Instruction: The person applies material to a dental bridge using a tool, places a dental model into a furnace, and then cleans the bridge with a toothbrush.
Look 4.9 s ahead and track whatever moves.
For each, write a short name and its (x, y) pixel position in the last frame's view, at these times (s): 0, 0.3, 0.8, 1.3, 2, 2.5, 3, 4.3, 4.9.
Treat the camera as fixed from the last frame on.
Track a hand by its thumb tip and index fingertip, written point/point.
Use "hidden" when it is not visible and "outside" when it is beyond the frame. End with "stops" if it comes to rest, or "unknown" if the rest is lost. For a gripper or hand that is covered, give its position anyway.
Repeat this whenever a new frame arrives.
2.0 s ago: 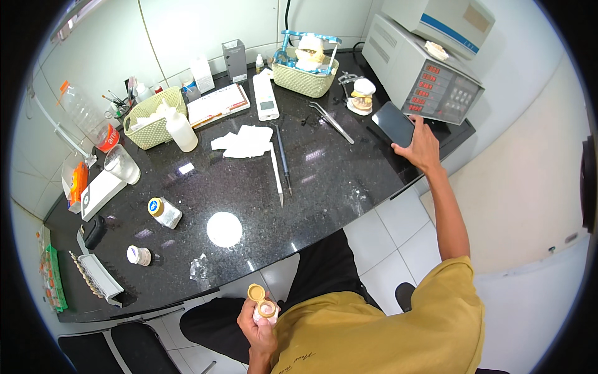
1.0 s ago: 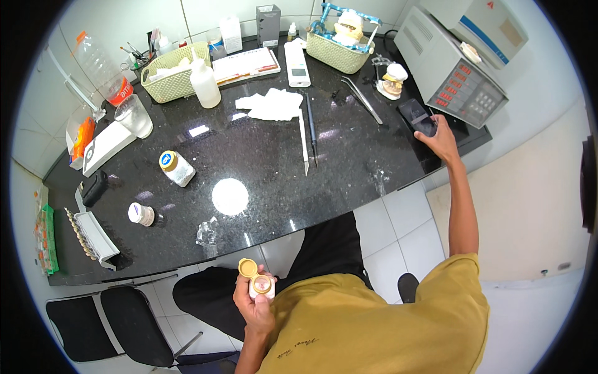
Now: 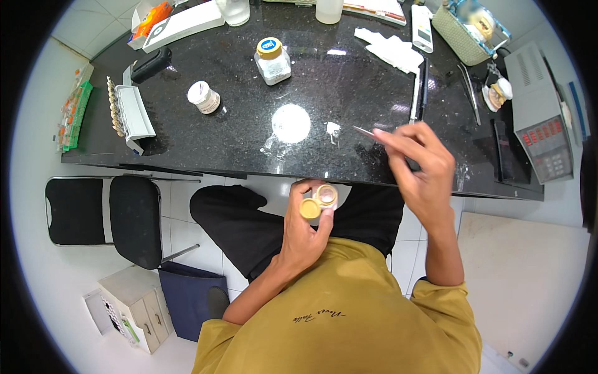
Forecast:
pink and lavender flat spatula: (383, 139) (355, 126) (348, 134) (341, 126) (336, 136) (343, 146) (360, 161) (339, 156) (364, 165)
left hand: (324, 208)/(316, 185) (335, 207)/(319, 185) stops
right hand: (390, 151)/(382, 133) (366, 141)/(357, 123) (361, 150)/(352, 132) (356, 143)/(348, 126) (353, 146)/(342, 132) (363, 159)/(350, 145) (377, 178)/(367, 157) (360, 163)/(344, 150) (383, 181)/(370, 162)

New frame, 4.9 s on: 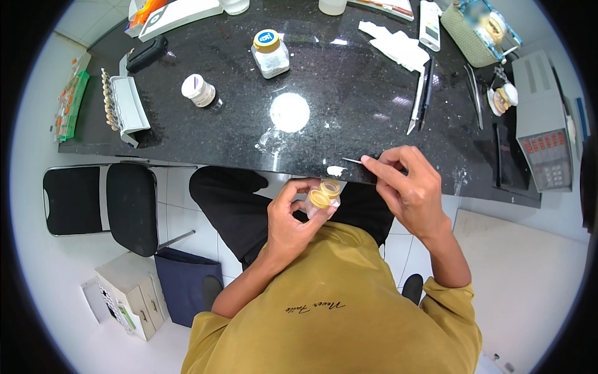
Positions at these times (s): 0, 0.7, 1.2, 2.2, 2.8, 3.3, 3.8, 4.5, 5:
pink powder jar with gold flip lid: (323, 197) (325, 194) (319, 195) (321, 194) (315, 208) (320, 212) (330, 166) (350, 72) (350, 71)
pink and lavender flat spatula: (362, 163) (362, 168) (353, 167) (345, 173) (351, 164) (390, 155) stops
small black-handled tool: hidden hidden hidden hidden (461, 76) (461, 76) (462, 78) (496, 107) hidden
left hand: (330, 206)/(318, 186) (330, 204)/(318, 184) (326, 205)/(312, 182) (328, 204)/(315, 182) (324, 220)/(306, 194) (322, 223)/(274, 185) (324, 174)/(350, 140) (349, 86)/(354, 38) (428, 112)/(419, 76)
right hand: (379, 180)/(367, 162) (376, 188)/(364, 168) (371, 185)/(360, 164) (363, 189)/(349, 169) (368, 177)/(358, 159) (369, 197)/(371, 168) (465, 80)/(465, 73) (492, 111)/(494, 102) (457, 74)/(456, 67)

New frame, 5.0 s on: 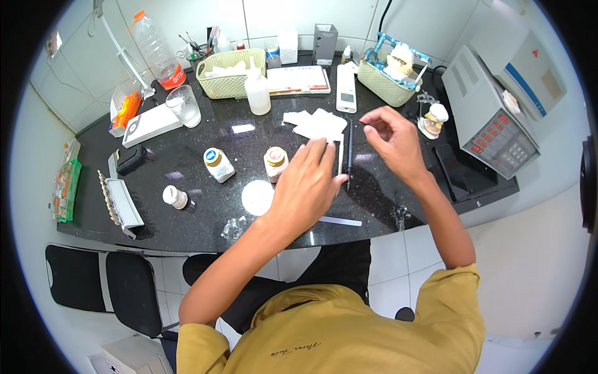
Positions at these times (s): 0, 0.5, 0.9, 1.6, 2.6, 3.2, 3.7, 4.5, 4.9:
small black-handled tool: hidden hidden hidden (308, 141) (215, 204) (204, 227) (240, 247) (249, 252) (248, 258)
thin metal pin tool: hidden hidden hidden hidden hidden hidden (291, 208) (290, 219) (289, 221)
left hand: (346, 174)/(332, 146) (353, 162)/(328, 135) (352, 162)/(329, 134) (310, 146)/(311, 132) (224, 203)/(224, 198) (214, 223)/(210, 220) (253, 245)/(243, 235) (262, 247)/(252, 240) (263, 250)/(253, 246)
right hand: (366, 129)/(365, 123) (350, 131)/(349, 127) (349, 126)/(349, 122) (320, 138)/(322, 132) (248, 99)/(252, 102) (244, 163)/(236, 164) (289, 212)/(286, 199) (289, 222)/(306, 198) (289, 224)/(304, 199)

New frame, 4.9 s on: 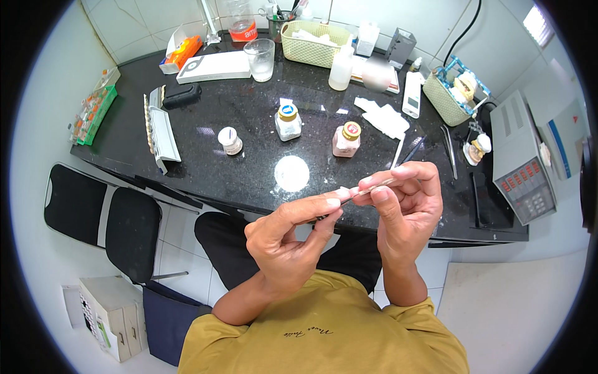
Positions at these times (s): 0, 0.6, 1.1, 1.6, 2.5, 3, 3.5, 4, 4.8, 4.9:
small black-handled tool: (327, 213) (325, 213) (324, 214) (322, 219) (323, 215) (323, 210) (299, 190) (283, 176) (295, 179) (295, 181)
thin metal pin tool: (375, 187) (371, 189) (367, 190) (368, 192) (353, 200) (339, 200) (396, 142) (418, 118) stops
left hand: (332, 211)/(330, 203) (330, 212)/(326, 202) (330, 213)/(327, 204) (329, 217)/(325, 207) (336, 220)/(324, 197) (332, 205)/(325, 182) (349, 199)/(349, 177) (289, 169)/(292, 148) (298, 173)/(301, 158) (298, 173)/(300, 158)
right hand: (375, 190)/(395, 171) (371, 192)/(391, 172) (365, 194)/(387, 173) (371, 195)/(387, 177) (361, 201)/(365, 185) (337, 216)/(339, 196) (349, 200)/(350, 197) (418, 121)/(420, 120) (406, 151)/(404, 150) (408, 141)/(407, 138)

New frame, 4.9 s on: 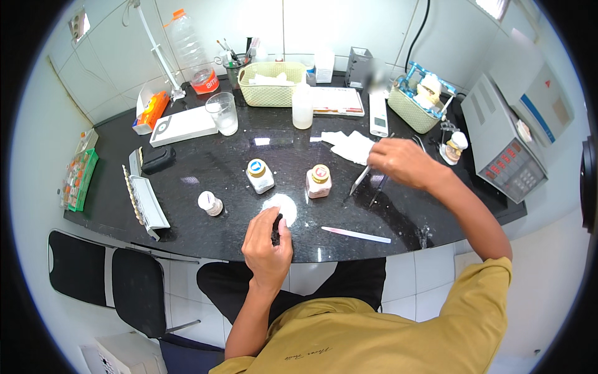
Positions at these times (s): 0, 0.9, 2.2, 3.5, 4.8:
small black-handled tool: (277, 230) hidden (159, 242) hidden hidden
tooth shade guide rack: (146, 202) (146, 202) (147, 204) (159, 189) (108, 188)
left hand: (279, 222)/(277, 208) (282, 227)/(284, 218) (162, 242)/(152, 228) (139, 211)/(133, 195) (108, 208)/(102, 209)
right hand: (380, 164)/(378, 161) (245, 35)/(246, 34) (411, 248)/(416, 240) (297, 257)/(300, 264) (286, 259)/(293, 263)

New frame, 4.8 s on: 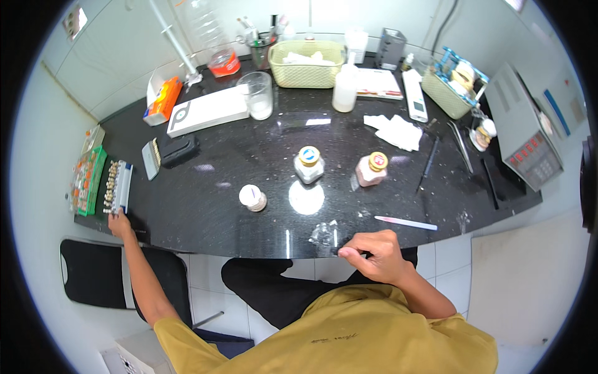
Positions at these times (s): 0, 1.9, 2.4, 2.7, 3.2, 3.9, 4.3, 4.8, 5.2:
yellow plaster dental model: hidden (384, 230) (340, 228) (324, 201) (337, 204) (345, 255) (346, 270) (335, 277) (345, 281)
red-handled toothbrush: hidden hidden hidden hidden (284, 24) (414, 284) (377, 269) (379, 265) (369, 285)
left hand: (119, 208)/(113, 210) (390, 241)/(354, 201) (347, 231)/(316, 202) (329, 209)/(309, 185) (338, 213)/(322, 189) (348, 263)/(328, 230) (350, 279)/(335, 250) (347, 287)/(322, 254) (351, 297)/(334, 266)
right hand: (340, 252)/(345, 255) (415, 232)/(411, 225) (441, 150)/(438, 156) (311, 22)/(321, 24) outside/(299, 0) (432, 254)/(407, 271) (383, 274)/(378, 271) (380, 272)/(374, 265) (378, 283)/(372, 271)

